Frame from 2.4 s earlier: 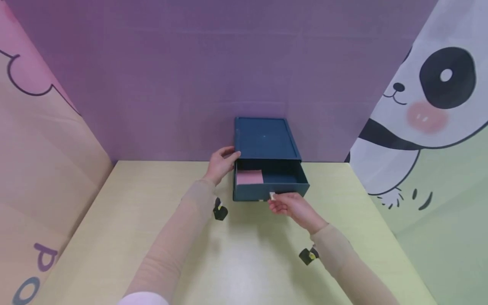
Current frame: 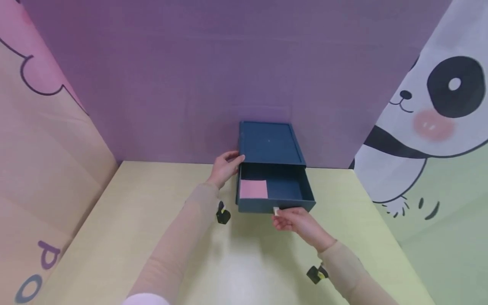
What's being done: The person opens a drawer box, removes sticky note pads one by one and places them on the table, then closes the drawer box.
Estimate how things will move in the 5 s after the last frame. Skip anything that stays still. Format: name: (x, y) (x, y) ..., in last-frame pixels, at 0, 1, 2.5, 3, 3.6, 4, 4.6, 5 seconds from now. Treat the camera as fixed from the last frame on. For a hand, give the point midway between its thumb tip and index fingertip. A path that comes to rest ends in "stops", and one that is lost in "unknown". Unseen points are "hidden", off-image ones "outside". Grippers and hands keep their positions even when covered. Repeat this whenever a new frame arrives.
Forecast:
dark blue drawer with white pull tab: (276, 204) (277, 210) (278, 214) stops
right hand: (274, 216) (276, 221) (277, 228) (278, 229) (278, 237) (276, 231) (261, 186) unknown

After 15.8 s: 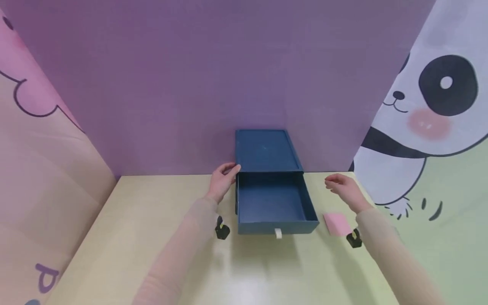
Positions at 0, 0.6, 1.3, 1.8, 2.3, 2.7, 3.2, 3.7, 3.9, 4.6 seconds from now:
right hand: (326, 180) (292, 199) (279, 256) (278, 256) (276, 245) (276, 241) (275, 238) (277, 237) stops

